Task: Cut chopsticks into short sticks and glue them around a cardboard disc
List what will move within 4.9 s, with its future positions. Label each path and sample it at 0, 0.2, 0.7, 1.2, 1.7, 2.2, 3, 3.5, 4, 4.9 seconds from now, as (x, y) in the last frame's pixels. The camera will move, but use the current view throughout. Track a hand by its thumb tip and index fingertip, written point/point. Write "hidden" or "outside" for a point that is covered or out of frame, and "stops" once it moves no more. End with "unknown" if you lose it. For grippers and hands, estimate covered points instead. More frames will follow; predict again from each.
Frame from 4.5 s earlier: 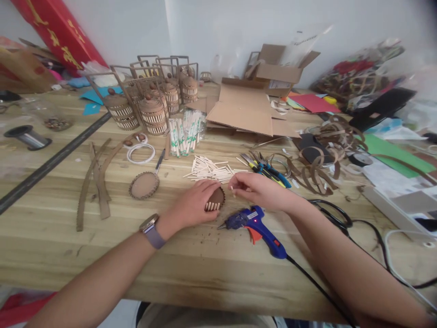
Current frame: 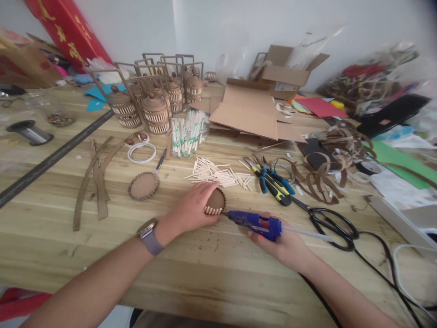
blue hot glue gun: (259, 223) (260, 224) (259, 224) (259, 224) (271, 213) (255, 231) (259, 233) (259, 233) (259, 233) (254, 230)
short wooden stick: hidden hidden hidden hidden hidden hidden (228, 180) (225, 209) (222, 209) hidden
right hand: (249, 230)/(248, 227) (249, 229)/(247, 227) (248, 229)/(244, 225) (247, 231)/(243, 225) (251, 220)/(250, 223) (250, 231)/(271, 249) (229, 182)/(229, 184) (229, 208)/(226, 210) (224, 210)/(224, 213) (253, 231)/(265, 233)

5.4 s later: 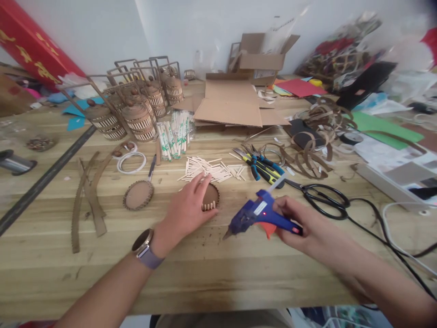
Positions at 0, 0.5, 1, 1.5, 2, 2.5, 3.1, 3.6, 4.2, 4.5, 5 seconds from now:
blue hot glue gun: (264, 213) (253, 186) (254, 195) (248, 205) (247, 205) (247, 207) (247, 207) (259, 197) (247, 214) stops
short wooden stick: hidden hidden hidden hidden hidden hidden hidden hidden hidden (220, 175) (225, 183)
right hand: (276, 229)/(275, 224) (248, 201)/(246, 201) (245, 206)/(249, 213) (241, 213)/(241, 216) (239, 214)/(240, 216) (239, 214)/(239, 214) (239, 215)/(240, 214) (249, 207)/(252, 213) (245, 190)/(256, 195) (225, 178)/(224, 180) (224, 184)/(223, 184)

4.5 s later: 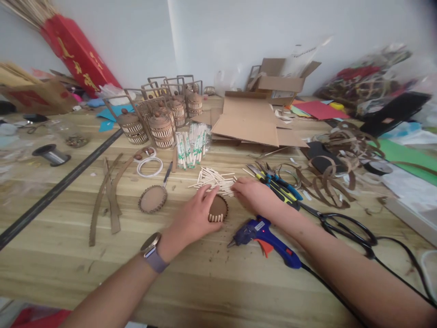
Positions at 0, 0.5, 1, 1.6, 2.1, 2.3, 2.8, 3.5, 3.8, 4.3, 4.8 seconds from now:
blue hot glue gun: (263, 233) (263, 233) (263, 233) (263, 233) (263, 233) (263, 233) (269, 236) (271, 207) (265, 216) (260, 221) (258, 222)
short wooden stick: (232, 190) (237, 199) (225, 218) (225, 217) hidden hidden hidden hidden hidden hidden hidden
right hand: (237, 193)/(235, 195) (236, 199)/(236, 199) (231, 216)/(227, 218) (229, 214)/(228, 221) (229, 214)/(223, 214) (248, 216)/(250, 214) (289, 254)/(286, 251) (256, 218)/(258, 222) (253, 225)/(246, 223) (251, 229)/(245, 229) (249, 229)/(248, 232)

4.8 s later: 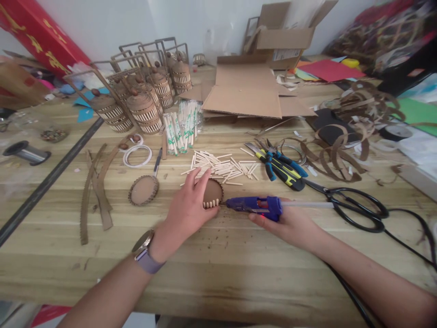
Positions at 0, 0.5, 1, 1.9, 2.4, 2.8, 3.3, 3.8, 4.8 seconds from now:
blue hot glue gun: (259, 206) (258, 207) (258, 206) (265, 216) (256, 226) stops
short wooden stick: hidden hidden hidden hidden hidden (229, 178) (225, 196) (221, 201) (222, 200)
right hand: (249, 213)/(248, 215) (248, 213)/(247, 215) (248, 212)/(248, 215) (259, 216)/(264, 245) (253, 201)/(265, 206) (236, 183)/(230, 183) (229, 193)/(225, 194) (227, 201)/(223, 202) (224, 201)/(224, 199)

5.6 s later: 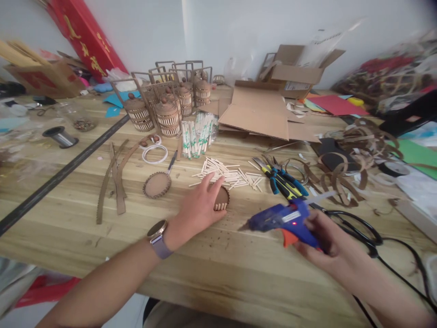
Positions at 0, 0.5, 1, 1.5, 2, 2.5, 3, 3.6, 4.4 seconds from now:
blue hot glue gun: (288, 220) (275, 206) (268, 215) (265, 217) (264, 217) (264, 217) (271, 225) (260, 234) (260, 234)
right hand: (289, 240)/(296, 235) (260, 212)/(261, 217) (255, 221)/(250, 223) (253, 222)/(245, 218) (253, 222)/(248, 221) (253, 222)/(247, 220) (264, 224)/(266, 242) (250, 196)/(254, 202) (237, 202)/(234, 203)

